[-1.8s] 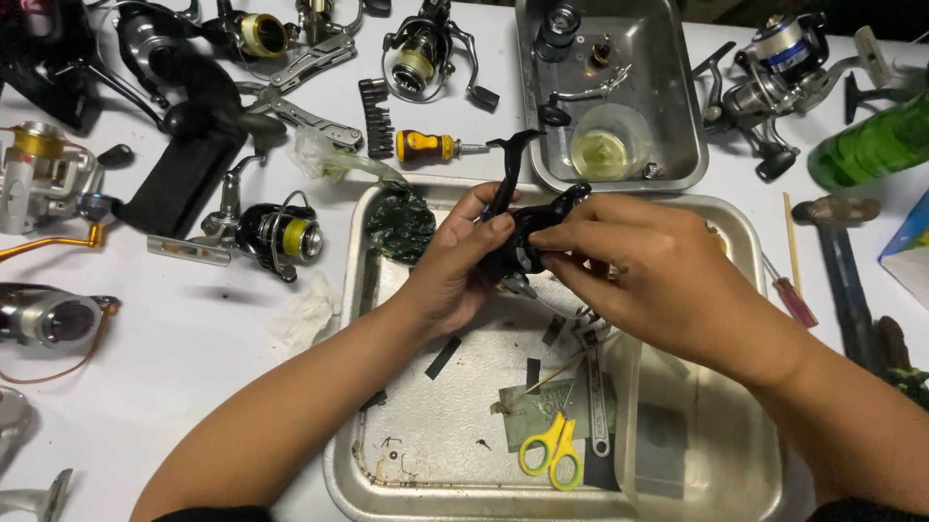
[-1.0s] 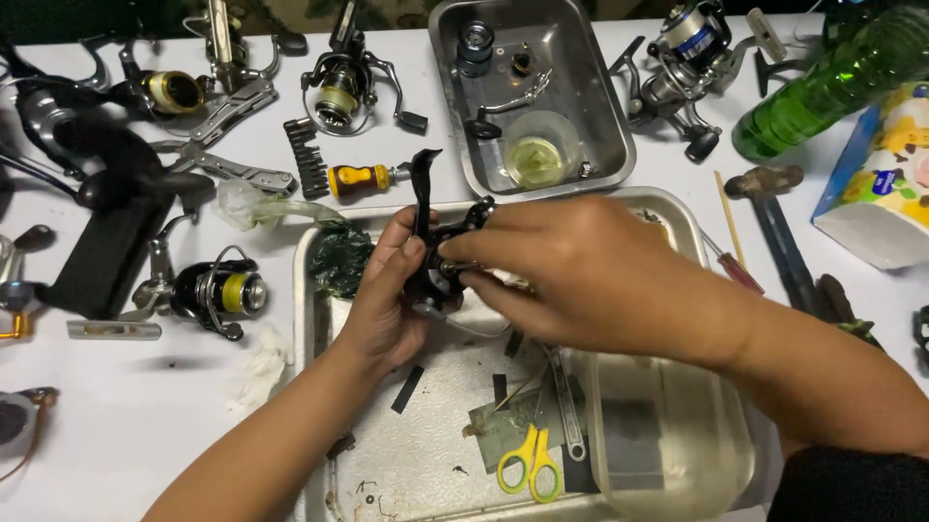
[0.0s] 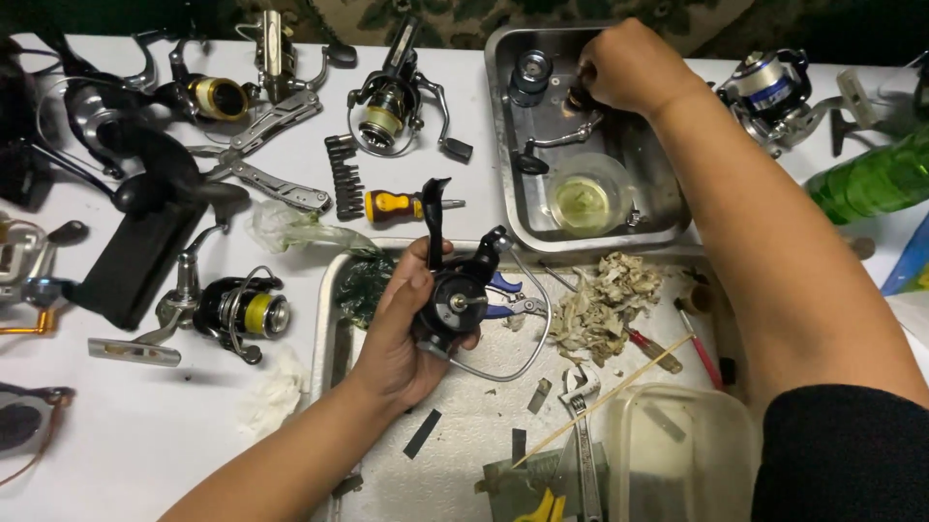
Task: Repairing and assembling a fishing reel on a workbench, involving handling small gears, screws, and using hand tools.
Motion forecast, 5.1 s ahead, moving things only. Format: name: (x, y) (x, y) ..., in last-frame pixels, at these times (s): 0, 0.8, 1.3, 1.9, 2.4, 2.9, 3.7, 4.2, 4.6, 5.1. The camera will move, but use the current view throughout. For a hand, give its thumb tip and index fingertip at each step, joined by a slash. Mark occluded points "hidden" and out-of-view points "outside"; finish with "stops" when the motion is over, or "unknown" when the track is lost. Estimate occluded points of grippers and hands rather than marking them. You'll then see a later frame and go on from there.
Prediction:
black spinning reel body: (451, 297) (463, 292) (468, 294) (472, 298) (478, 308) (484, 304) (506, 323) (527, 333) (499, 326) (496, 345)
left hand: (429, 273)/(443, 252) (441, 275)/(447, 251) (446, 280)/(445, 250) (470, 300)/(463, 224) (476, 305)/(468, 240) (463, 282)/(476, 242) (471, 304)/(496, 279) (500, 325)/(521, 292) (521, 371)/(518, 274) (490, 352)/(516, 280)
right hand: (606, 74)/(591, 80) (589, 79)/(581, 72) (587, 80)/(582, 76) (592, 87)/(589, 73) (689, 87)/(678, 75) (570, 317)/(557, 288) (533, 342)/(533, 293) (556, 329)/(540, 300) (542, 356)/(547, 308) (642, 344)/(634, 324)

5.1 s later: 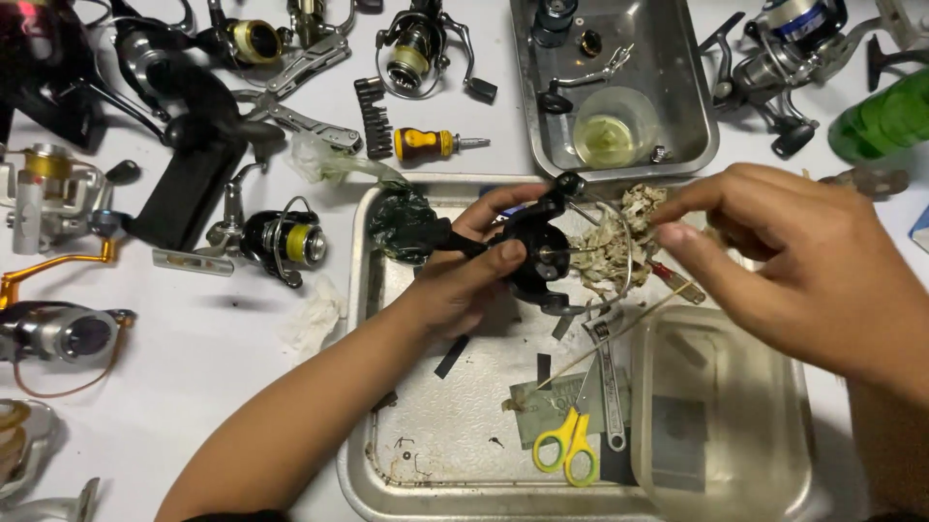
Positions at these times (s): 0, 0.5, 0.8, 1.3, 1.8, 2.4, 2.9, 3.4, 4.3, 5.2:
small brass nut: hidden hidden (650, 246) (637, 249) (585, 258) (565, 266) hidden hidden hidden hidden
left hand: (522, 250)/(544, 194) (516, 240)/(530, 193) (522, 242)/(534, 197) (528, 246)/(539, 201) (532, 248)/(544, 200) (547, 262)/(559, 207) (552, 266)/(562, 207) (563, 277)/(554, 208) (560, 276)/(552, 207) (558, 272)/(542, 203)
right hand: (668, 238)/(660, 225) (688, 242)/(660, 208) (657, 262)/(637, 231) (640, 266)/(626, 225) (592, 269)/(585, 236) (580, 283)/(568, 264) (577, 276)/(570, 259) (579, 263)/(582, 259) (580, 265)/(577, 251) (586, 269)/(579, 251)

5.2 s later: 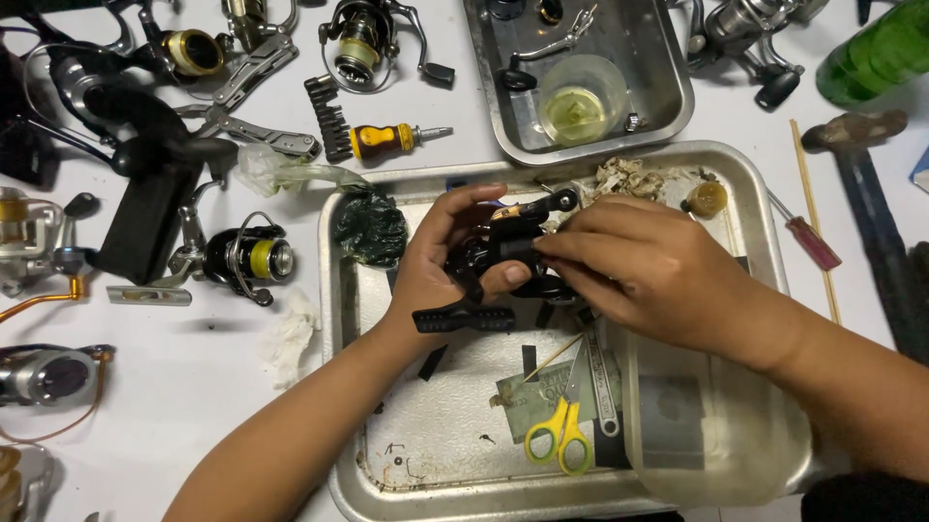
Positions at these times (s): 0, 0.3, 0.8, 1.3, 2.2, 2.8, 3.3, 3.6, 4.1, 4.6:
left hand: (522, 269)/(500, 197) (517, 268)/(502, 195) (527, 286)/(520, 203) stops
right hand: (550, 264)/(540, 246) (554, 272)/(540, 261) (546, 266)/(546, 253) (548, 263)/(549, 247) (546, 252)/(540, 244) (541, 259)/(542, 248) (546, 257)/(556, 248) (545, 257)/(552, 251) (551, 259)/(550, 247) (551, 259)/(557, 255)

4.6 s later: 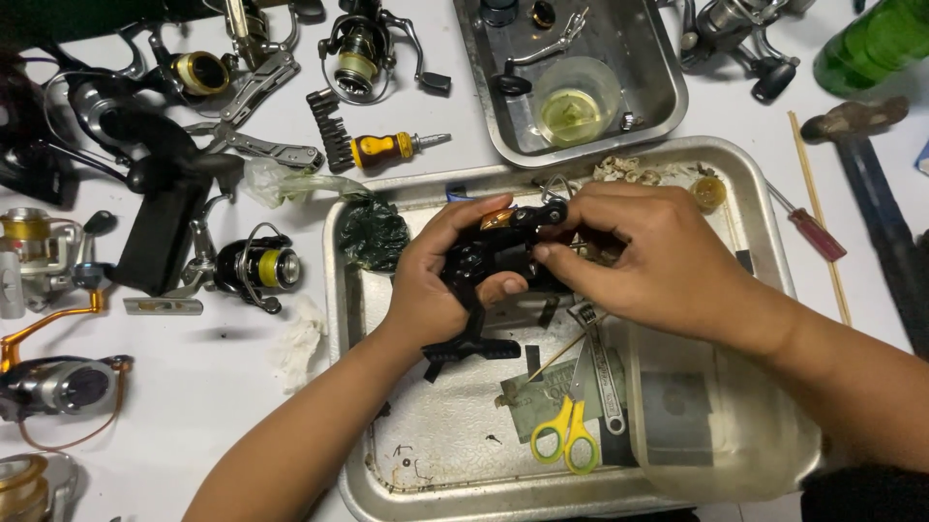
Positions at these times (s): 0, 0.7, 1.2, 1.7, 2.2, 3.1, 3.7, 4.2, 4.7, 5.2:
black spinning reel body: (496, 254) (500, 257) (485, 237) (485, 206) (595, 227) (814, 313) (804, 272) (754, 216) (616, 288) (513, 314)
small brass nut: hidden hidden (499, 231) hidden hidden (894, 141) (845, 124) (782, 73) (619, 280) (509, 307)
left hand: (522, 280)/(504, 203) (526, 283)/(508, 208) (469, 243)/(481, 183) (456, 239)/(430, 142) (543, 393)/(495, 128) (440, 329)/outside (757, 233)/(671, 7) (681, 166)/outside (562, 313)/(608, 222) (490, 307)/(503, 264)
right hand: (543, 255)/(549, 252) (540, 261)/(551, 264) (579, 253)/(581, 212) (511, 329)/(558, 167) (544, 323)/(648, 110) outside unknown

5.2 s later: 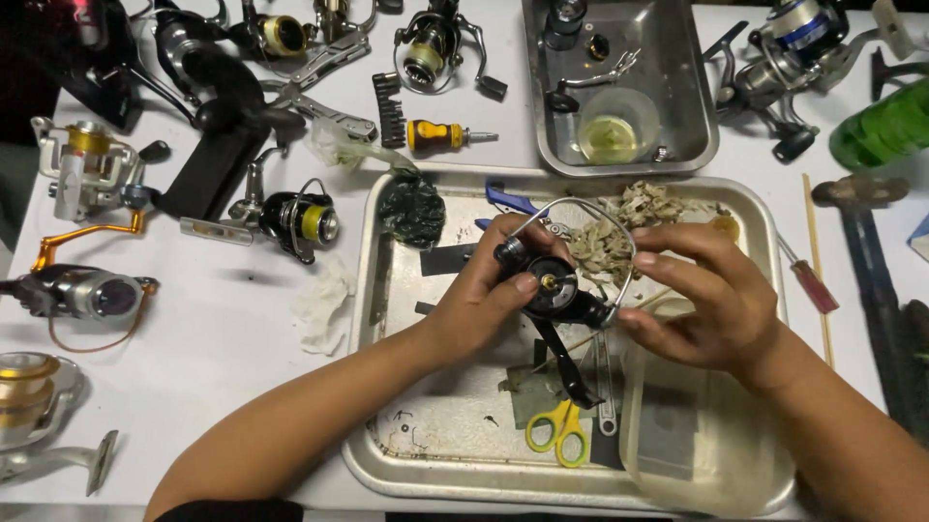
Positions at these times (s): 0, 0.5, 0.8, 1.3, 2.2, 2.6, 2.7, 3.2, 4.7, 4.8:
black spinning reel body: (552, 290) (522, 279) (507, 254) (521, 258) (539, 267) (537, 261) (530, 260) (516, 247) (537, 292) (537, 293)
small brass nut: (549, 283) (526, 266) (513, 225) (528, 249) (551, 261) (550, 252) (545, 244) (532, 224) hidden hidden
left hand: (535, 278)/(547, 246) (510, 255)/(524, 231) (490, 225)/(507, 207) (512, 262)/(528, 216) (534, 285)/(526, 239) (530, 277)/(523, 233) (523, 267)/(522, 228) (510, 248)/(532, 208) (546, 328)/(542, 278) (546, 331)/(540, 278)
right hand: (625, 318)/(647, 263) (746, 254)/(785, 201) (770, 252)/(786, 214) (757, 258)/(770, 224) (755, 249)/(770, 220) (761, 250)/(777, 222) (764, 250)/(780, 223) (773, 250)/(791, 223) (569, 296)/(574, 294) (570, 300)/(581, 302)

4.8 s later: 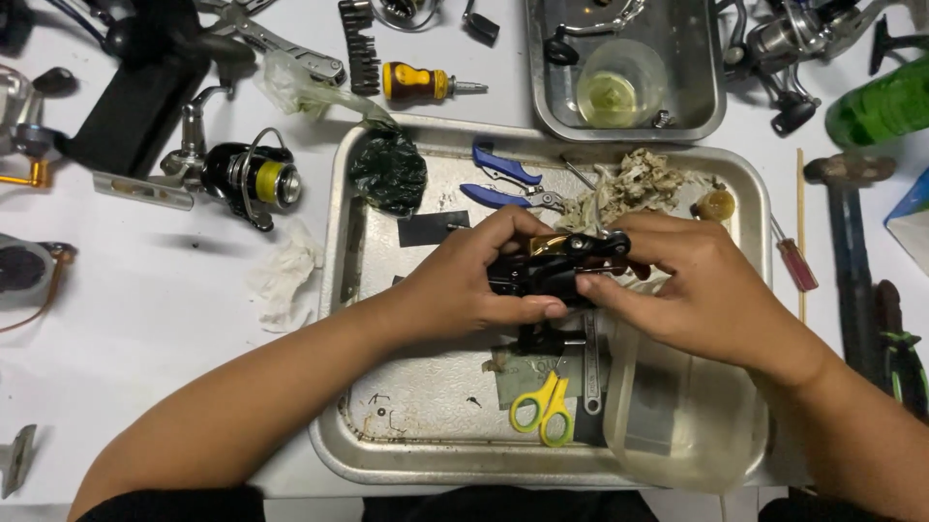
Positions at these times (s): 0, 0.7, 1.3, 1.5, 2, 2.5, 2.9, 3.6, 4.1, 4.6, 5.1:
black spinning reel body: (544, 273) (545, 273) (541, 273) (541, 277) (544, 281) (542, 287) (548, 287) (545, 294) (547, 297) (540, 296) (538, 299)
left hand: (556, 316)/(547, 255) (555, 313)/(543, 249) (557, 314)/(543, 256) (556, 317)/(543, 259) (554, 324)/(543, 261) (550, 306)/(534, 262) (550, 315)/(539, 265) (549, 306)/(542, 272) (546, 306)/(540, 273) (541, 310)/(538, 273) (542, 314)/(544, 268)
right hand: (582, 282)/(593, 284) (586, 266)/(586, 261) (580, 271)/(570, 265) (583, 274)/(587, 280) (572, 282)/(603, 291) (571, 291)/(572, 274) (578, 296)/(582, 292) (588, 294)/(591, 285) (590, 308)/(592, 288) (591, 319)/(589, 295) (576, 310)/(582, 297)

